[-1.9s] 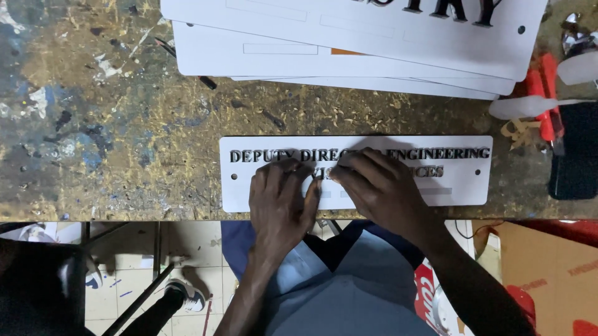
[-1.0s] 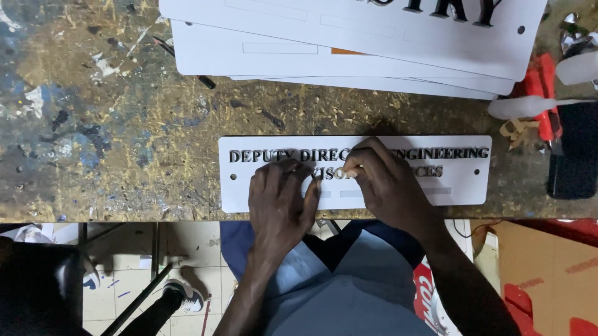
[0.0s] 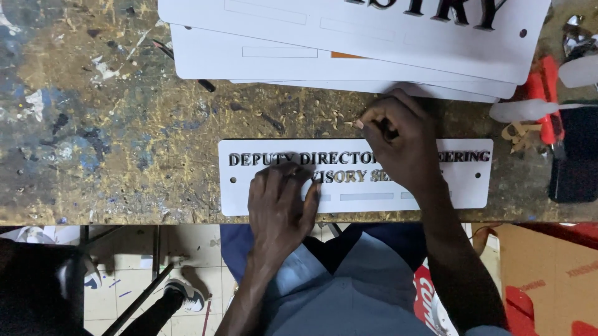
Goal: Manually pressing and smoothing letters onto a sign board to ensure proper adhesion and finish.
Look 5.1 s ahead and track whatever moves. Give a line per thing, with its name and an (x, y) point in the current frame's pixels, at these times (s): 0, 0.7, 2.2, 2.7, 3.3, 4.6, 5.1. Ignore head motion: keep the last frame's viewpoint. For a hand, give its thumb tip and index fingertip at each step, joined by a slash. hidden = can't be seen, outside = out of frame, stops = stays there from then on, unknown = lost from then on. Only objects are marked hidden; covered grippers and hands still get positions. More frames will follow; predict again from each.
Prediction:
right hand: (365, 121)/(362, 121) (345, 175)/(342, 173) (345, 180)/(339, 178) (350, 176)/(345, 176) (368, 145)/(357, 142) (336, 178)/(332, 175) (343, 192)/(352, 192)

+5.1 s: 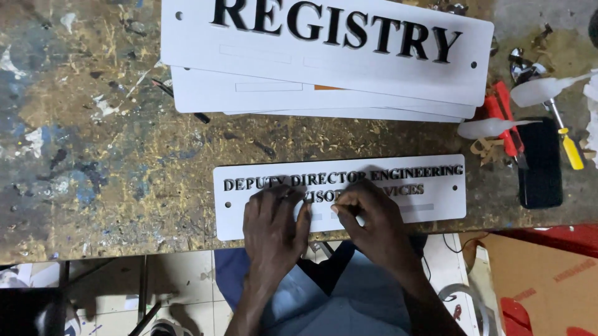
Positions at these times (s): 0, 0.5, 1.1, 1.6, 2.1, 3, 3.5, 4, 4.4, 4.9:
left hand: (308, 206)/(303, 190) (308, 204)/(303, 190) (309, 204)/(304, 189) (307, 206)/(301, 189) (336, 204)/(329, 194) stops
right hand: (333, 209)/(341, 209) (347, 167)/(349, 167) (351, 152)/(349, 134) (359, 176)/(357, 172) (341, 192)/(343, 192) (340, 196)/(340, 191) (337, 197)/(341, 191) (358, 190)/(354, 187) (355, 144)/(360, 143) (347, 187)/(343, 185)

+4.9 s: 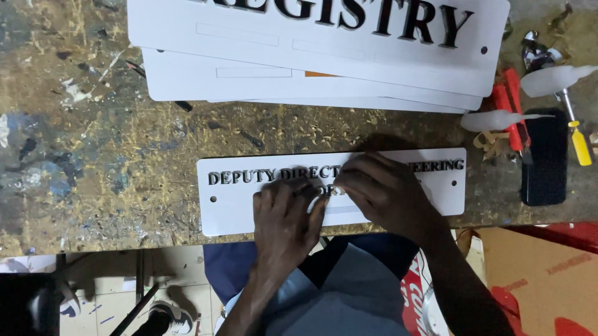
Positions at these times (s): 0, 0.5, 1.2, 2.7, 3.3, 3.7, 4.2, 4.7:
white sign board lettered DEPUTY DIRECTOR ENGINEERING ADVISORY SERVICES: (334, 189) (335, 189) (338, 192) (337, 191) (338, 191) (328, 196) (320, 195) (316, 193)
left hand: (327, 199)/(320, 190) (327, 199)/(320, 190) (329, 201)/(321, 191) (325, 201)/(320, 187) (326, 198)/(319, 184) (313, 206)/(302, 188) (326, 199)/(319, 194) (324, 200)/(318, 191)
right hand: (340, 184)/(336, 182) (339, 191)/(337, 188) (341, 194)/(343, 194) (353, 132)/(351, 130) (361, 154)/(349, 148) (355, 188)/(353, 189) (331, 196)/(325, 194) (330, 195)/(321, 196)

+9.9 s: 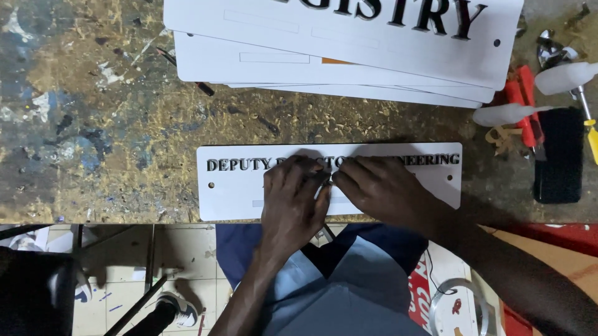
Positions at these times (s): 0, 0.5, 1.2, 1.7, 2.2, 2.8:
right hand: (345, 178)/(338, 176) (338, 186)/(338, 179) (338, 185)/(339, 175) (343, 163)/(345, 160) (362, 123)/(354, 119) (379, 130)/(362, 125)

